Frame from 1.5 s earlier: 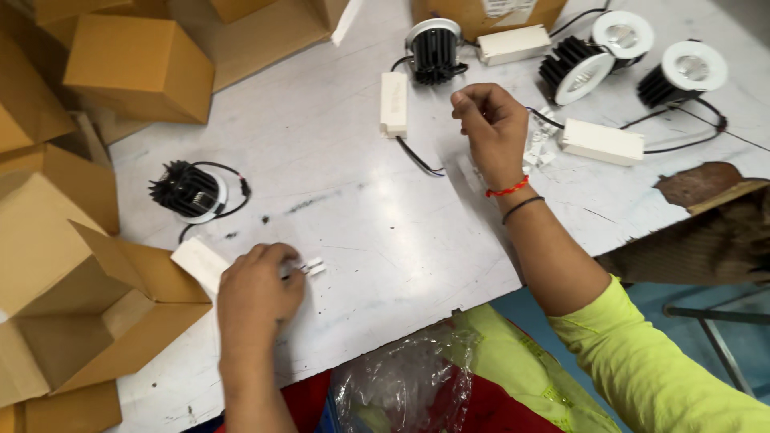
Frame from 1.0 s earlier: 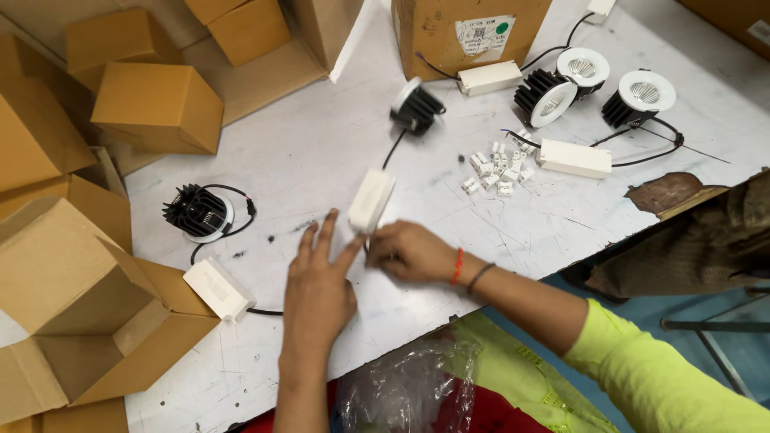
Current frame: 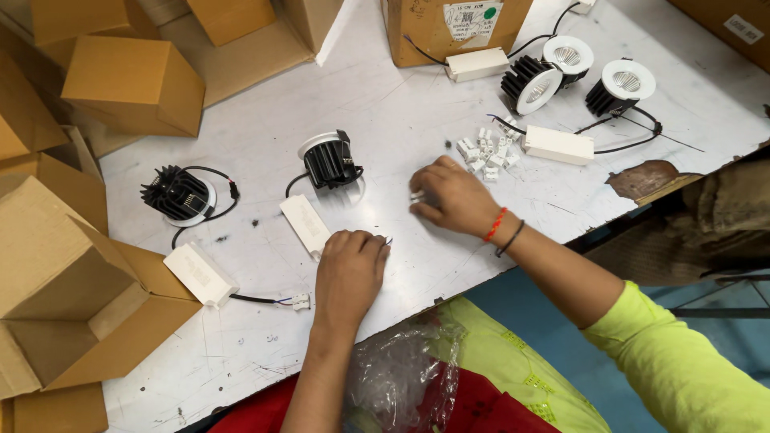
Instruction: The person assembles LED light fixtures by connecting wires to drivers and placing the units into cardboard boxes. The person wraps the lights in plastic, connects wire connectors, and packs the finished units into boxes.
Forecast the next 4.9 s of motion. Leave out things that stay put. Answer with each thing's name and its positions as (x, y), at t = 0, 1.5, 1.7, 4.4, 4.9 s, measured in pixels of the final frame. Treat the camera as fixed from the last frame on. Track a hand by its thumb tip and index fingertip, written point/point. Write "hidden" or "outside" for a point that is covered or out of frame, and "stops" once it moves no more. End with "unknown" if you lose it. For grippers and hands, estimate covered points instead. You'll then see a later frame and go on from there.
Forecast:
white LED driver with cable: (307, 225) (304, 213) (303, 212) (310, 192) (312, 210)
small white wire connector: (417, 196) (388, 210) hidden hidden hidden
left hand: (387, 252)/(380, 243) (364, 229)/(369, 231) (359, 224)/(365, 225) (356, 199)/(352, 196) (347, 232)/(344, 230)
right hand: (415, 208)/(418, 192) (375, 225)/(372, 224) (375, 220)/(370, 218) (525, 388)/(511, 375) (426, 262)/(427, 264)

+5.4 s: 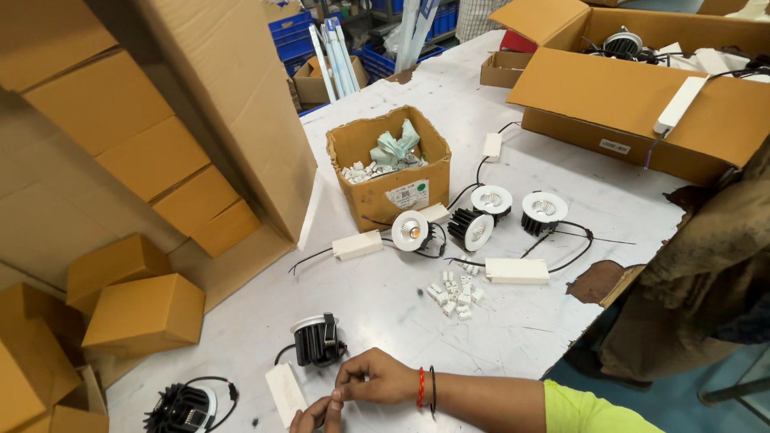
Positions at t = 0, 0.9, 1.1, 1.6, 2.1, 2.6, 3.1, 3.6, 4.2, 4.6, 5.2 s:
small white wire connector: hidden hidden hidden hidden (370, 354) (354, 379) (352, 391) stops
left hand: (335, 400)/(332, 403) (330, 399)/(335, 398) (330, 403)/(333, 399) (315, 407)/(325, 400) (313, 411)/(321, 410) (326, 408)/(332, 408) (331, 406)/(335, 406) (333, 407)/(335, 409) (337, 402)/(338, 407) (339, 409)/(332, 401) (336, 414)/(332, 406)
right hand: (337, 398)/(340, 398) (341, 390)/(338, 391) (344, 390)/(340, 392) (339, 395)/(337, 401) (358, 350)/(347, 354) (354, 377)/(343, 372) (351, 381)/(343, 383) (351, 387)/(358, 367) (348, 390)/(359, 372) (350, 383)/(340, 380) (355, 389)/(339, 382)

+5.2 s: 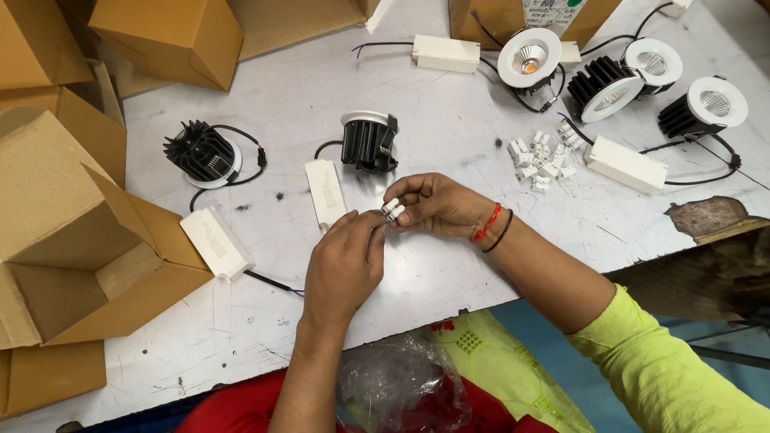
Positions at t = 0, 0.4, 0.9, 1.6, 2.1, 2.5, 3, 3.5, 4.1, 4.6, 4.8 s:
white LED driver with cable: (326, 194) (323, 193) (321, 195) (320, 187) (294, 170) (288, 165) stops
black LED downlight with white rim: (529, 61) (529, 61) (529, 61) (529, 61) (529, 61) (533, 60) (555, 60) (375, 249) (294, 216) (278, 225) (278, 225)
white LED driver with cable: (446, 54) (446, 54) (446, 54) (446, 54) (446, 54) (446, 54) (428, 85) (420, 96) (416, 85) (376, 301) (364, 311)
small white wire connector: (393, 209) (393, 215) (388, 211) (389, 208) (325, 241) (269, 271) stops
left hand: (381, 229)/(381, 220) (381, 230)/(380, 224) (380, 226)/(381, 228) (375, 220)/(372, 223) (332, 207)/(325, 200) (250, 203)/(244, 180) (302, 218)/(318, 188) (387, 263)/(367, 218) (355, 232)/(338, 207) (403, 240)/(407, 204) (386, 233)/(379, 210)
right hand: (403, 213)/(386, 199) (401, 218)/(388, 207) (394, 219)/(383, 206) (398, 212)/(385, 197) (414, 180)/(406, 166) (506, 92)/(539, 29) (525, 97)/(568, 40) (372, 308)/(385, 242) (415, 99)/(447, 72) (418, 286)/(410, 258) (508, 169)/(523, 151)

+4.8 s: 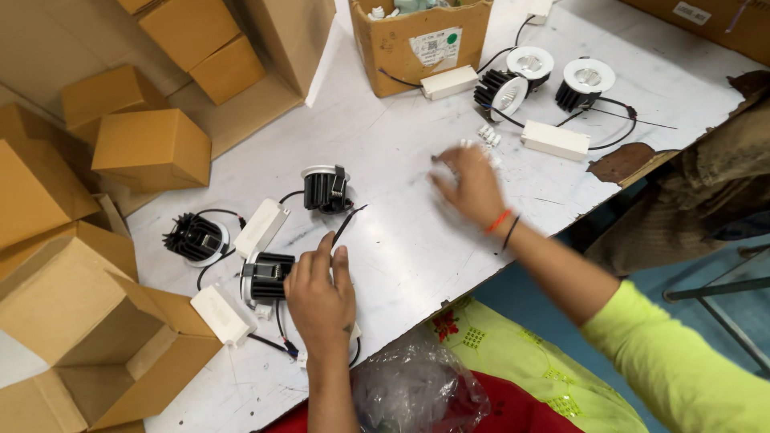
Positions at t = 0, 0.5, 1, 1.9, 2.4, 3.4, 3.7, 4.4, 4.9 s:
white LED driver with cable: (353, 331) (354, 333) (356, 345) (347, 346) (344, 342) (350, 344) stops
small white wire connector: hidden (384, 180) (364, 215) (370, 223) (373, 227) hidden hidden hidden (350, 237)
left hand: (343, 253)/(333, 237) (330, 251)/(325, 246) (322, 259)/(321, 242) (331, 250)/(328, 250) (323, 252)/(323, 250) (328, 249)/(330, 250) (327, 250)/(330, 250) (324, 250)/(326, 247) (325, 251)/(328, 253)
right hand: (428, 177)/(436, 161) (380, 188)/(385, 175) (364, 219)/(353, 210) (346, 238)/(342, 243) (354, 218)/(351, 224) (343, 244)/(339, 240) (343, 243)/(338, 238) (351, 228)/(343, 230) (355, 240)/(340, 233)

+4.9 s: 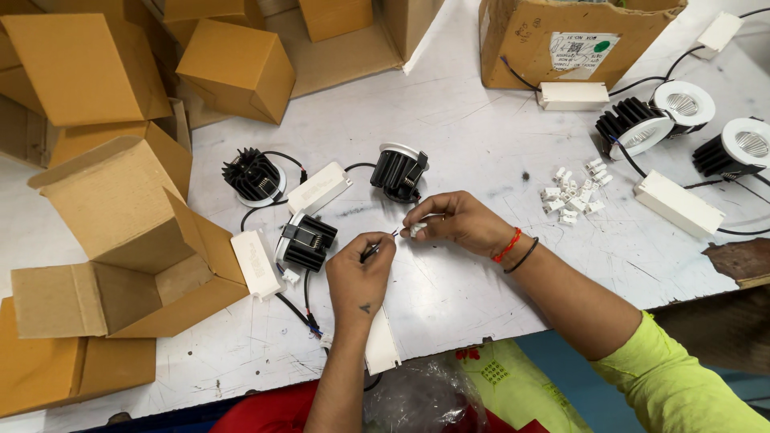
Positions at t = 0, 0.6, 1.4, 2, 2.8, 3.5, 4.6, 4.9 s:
white LED driver with cable: (381, 342) (383, 346) (392, 340) (400, 345) (392, 338) (399, 342) (388, 334) (389, 331)
small white wire connector: (416, 230) hidden hidden (452, 168) (419, 227) (415, 236) (413, 233) (409, 232)
left hand: (389, 239)/(389, 241) (392, 241)/(394, 245) (390, 237)/(390, 240) (406, 240)/(404, 245) (403, 244)/(401, 249) (409, 248)/(405, 253) (403, 246)/(401, 249) (401, 245)/(398, 248)
right hand: (421, 235)/(407, 222) (419, 227)/(409, 221) (419, 222)/(403, 224) (455, 170)/(444, 161) (424, 224)/(412, 219) (420, 238)/(433, 220) (419, 242)/(408, 230) (415, 239)/(405, 232)

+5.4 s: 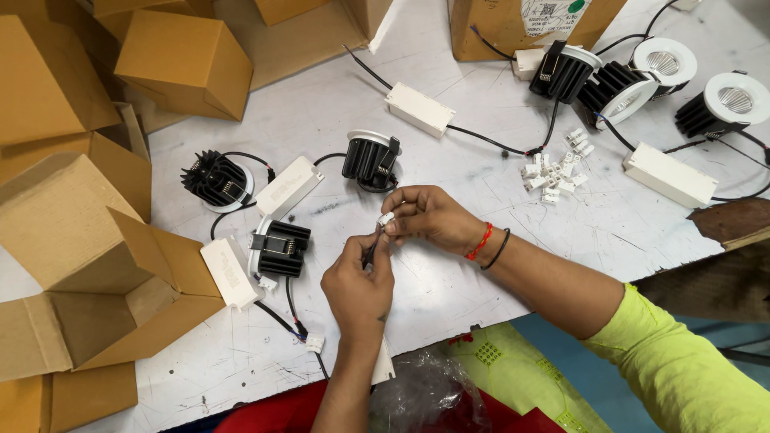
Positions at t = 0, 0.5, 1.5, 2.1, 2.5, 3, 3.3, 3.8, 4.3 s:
white LED driver with cable: (381, 361) (312, 290) stops
black LED downlight with white rim: (563, 72) (563, 72) (563, 72) (454, 141) (403, 301) (331, 262) (358, 262) (364, 279) (364, 279)
white LED driver with cable: (420, 109) (420, 109) (437, 116) outside (361, 394) (471, 332) (468, 330) (427, 285) (397, 305)
small white wire connector: (386, 220) (386, 216) (274, 170) stops
left hand: (384, 237)/(379, 243) (402, 279)/(364, 234) (431, 298)/(421, 286) (455, 293)/(409, 241) (418, 284)/(372, 236) (342, 267)/(330, 214) (396, 265)/(379, 228) (447, 287)/(436, 243) (382, 257)/(383, 225)
right hand: (392, 225)/(384, 213) (400, 194)/(392, 189) (490, 158)/(498, 145) outside (426, 262)/(404, 244) (464, 249)/(477, 219) (469, 381)/(446, 345) (424, 299)/(417, 270) (556, 226)/(568, 207)

